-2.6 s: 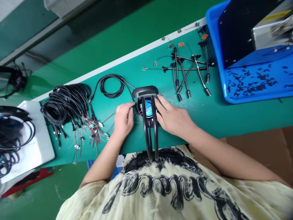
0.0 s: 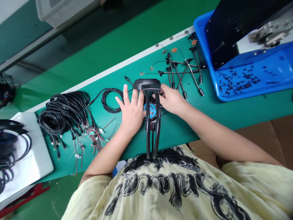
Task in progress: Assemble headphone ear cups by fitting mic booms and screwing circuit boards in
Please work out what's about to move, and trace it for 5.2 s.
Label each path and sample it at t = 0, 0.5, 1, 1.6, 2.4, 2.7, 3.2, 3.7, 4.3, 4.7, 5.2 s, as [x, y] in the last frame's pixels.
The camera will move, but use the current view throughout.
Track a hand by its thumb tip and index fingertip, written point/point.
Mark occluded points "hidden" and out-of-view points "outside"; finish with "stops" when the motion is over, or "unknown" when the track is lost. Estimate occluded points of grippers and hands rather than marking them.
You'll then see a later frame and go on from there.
black and blue headset: [151, 110] [150, 111] [151, 112] [152, 114] [134, 93] [108, 74] [60, 38] stops
coiled black cable: [113, 100] [113, 100] [113, 100] [113, 100] [99, 68] [84, 61] [61, 51] stops
black and blue headset: hidden hidden hidden hidden outside outside outside hidden [145, 122] [143, 120] [149, 118]
left hand: [149, 108]/[144, 89] [149, 108]/[144, 92] [149, 109]/[145, 91] [151, 112]/[149, 103] [86, 67]/[90, 68] [49, 38]/[38, 28] [28, 152]/[29, 155] outside [132, 144]/[146, 125] [131, 128]/[142, 134] [148, 128]/[154, 121]
right hand: [156, 96]/[155, 93] [162, 111]/[154, 113] [163, 104]/[152, 99] [167, 107]/[161, 107] [142, 86]/[142, 86] unknown

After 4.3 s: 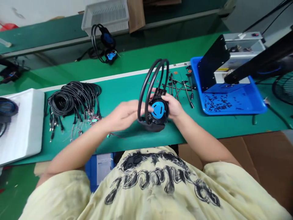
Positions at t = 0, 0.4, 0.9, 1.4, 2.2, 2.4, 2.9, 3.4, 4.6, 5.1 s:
black and blue headset: [155, 101] [146, 114] [150, 115] [151, 111] [150, 110] [150, 111] [150, 111] [150, 111] [147, 114] [146, 114]
flexible mic boom with small circuit board: [173, 86] [173, 86] [172, 86] [177, 86] [151, 82] [153, 81] [154, 92] [152, 91] [151, 95] [151, 95]
left hand: [146, 108]/[152, 108] [136, 117]/[142, 125] [147, 125]/[153, 119] [142, 105]/[145, 98] [154, 91]/[159, 93] [157, 90]/[162, 92] [161, 107]/[164, 102] [163, 108]/[160, 109] [156, 121]/[159, 121] [156, 122]/[158, 123]
right hand: [160, 98]/[151, 91] [148, 108]/[144, 102] [172, 91]/[172, 87] [182, 88]/[178, 85] [163, 108]/[162, 104] [162, 112]/[162, 108] [168, 104]/[165, 104] [165, 105]/[161, 103] [166, 116]/[163, 112] [165, 117]/[161, 113]

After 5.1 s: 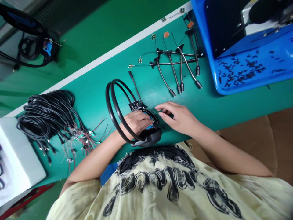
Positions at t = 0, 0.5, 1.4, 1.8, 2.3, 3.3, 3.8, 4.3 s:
black and blue headset: [135, 117] [128, 118] [128, 117] [130, 116] [134, 115] [137, 117] stops
black electric screwdriver: [275, 9] outside hidden hidden [290, 45] [194, 82] [201, 83] [209, 85]

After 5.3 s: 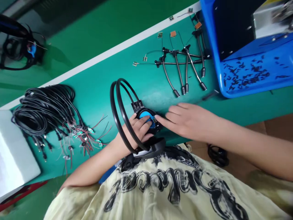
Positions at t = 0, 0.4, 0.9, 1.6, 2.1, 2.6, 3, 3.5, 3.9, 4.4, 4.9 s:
black and blue headset: [138, 121] [138, 120] [135, 124] [127, 128] [124, 123] [127, 127] [130, 125] [129, 126] [124, 127] [121, 127] [123, 138]
flexible mic boom with small circuit board: [201, 100] [210, 145] hidden hidden hidden hidden hidden [194, 140] [193, 136] [188, 130] [142, 101]
left hand: [152, 134]/[151, 122] [151, 138]/[155, 124] [155, 137]/[150, 122] [145, 135]/[155, 132] [145, 135]/[154, 130] [152, 136]/[159, 126] [150, 134]/[157, 125] [153, 133]/[160, 125] [149, 138]/[155, 129] [146, 136]/[154, 131] [145, 131]/[146, 123]
right hand: [171, 120]/[158, 116] [175, 140]/[164, 128] [167, 141]/[158, 131] [167, 141]/[160, 131] [165, 141]/[157, 128] [168, 141]/[159, 132] [169, 139]/[159, 131] [167, 138]/[159, 131] [167, 137]/[159, 129] [166, 136]/[159, 127] [135, 142]/[122, 128]

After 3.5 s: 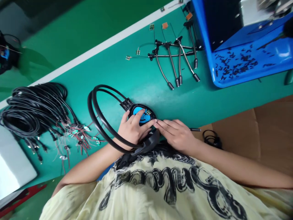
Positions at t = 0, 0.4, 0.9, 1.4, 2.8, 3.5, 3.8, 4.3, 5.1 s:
black and blue headset: [125, 120] [119, 121] [117, 122] [118, 133] [143, 107] [151, 108] stops
flexible mic boom with small circuit board: [189, 129] [187, 126] [183, 121] [143, 85] [116, 74] [111, 73] stops
coiled black cable: hidden hidden hidden hidden hidden [92, 94] [80, 101] [71, 104] [77, 101]
left hand: [149, 127]/[156, 118] [145, 132]/[152, 123] [142, 131]/[151, 124] [142, 125]/[142, 117] unknown
right hand: [163, 131]/[155, 124] [164, 130]/[155, 122] [162, 129]/[154, 120] [132, 135]/[117, 121] [138, 81]/[128, 78] [160, 120]/[153, 114] [117, 125]/[113, 124] [115, 143]/[114, 136] [137, 130]/[136, 123]

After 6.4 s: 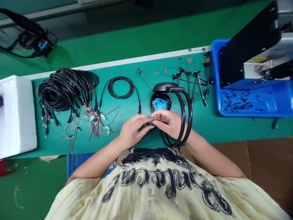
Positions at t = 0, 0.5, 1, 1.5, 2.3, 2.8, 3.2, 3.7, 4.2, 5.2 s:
black and blue headset: [172, 112] [167, 115] [161, 118] [160, 118] [159, 118] [156, 119] [159, 116] [157, 119] [158, 119] [156, 117]
black electric screwdriver: [280, 71] [280, 71] [280, 71] [280, 71] [280, 71] hidden hidden hidden [290, 43] [238, 58]
left hand: [150, 126]/[151, 119] [166, 109]/[167, 103] [165, 111]/[165, 107] [165, 111]/[165, 106] [163, 111]/[164, 107] [164, 108]/[163, 105] [164, 108]/[164, 105] [164, 108]/[164, 105] [164, 110]/[163, 108] [164, 109]/[163, 108]
right hand: [156, 121]/[154, 118] [166, 113]/[168, 100] [166, 117]/[167, 104] [166, 117]/[166, 104] [165, 118]/[165, 104] outside outside outside [226, 86]/[203, 61] [198, 91]/[187, 75]

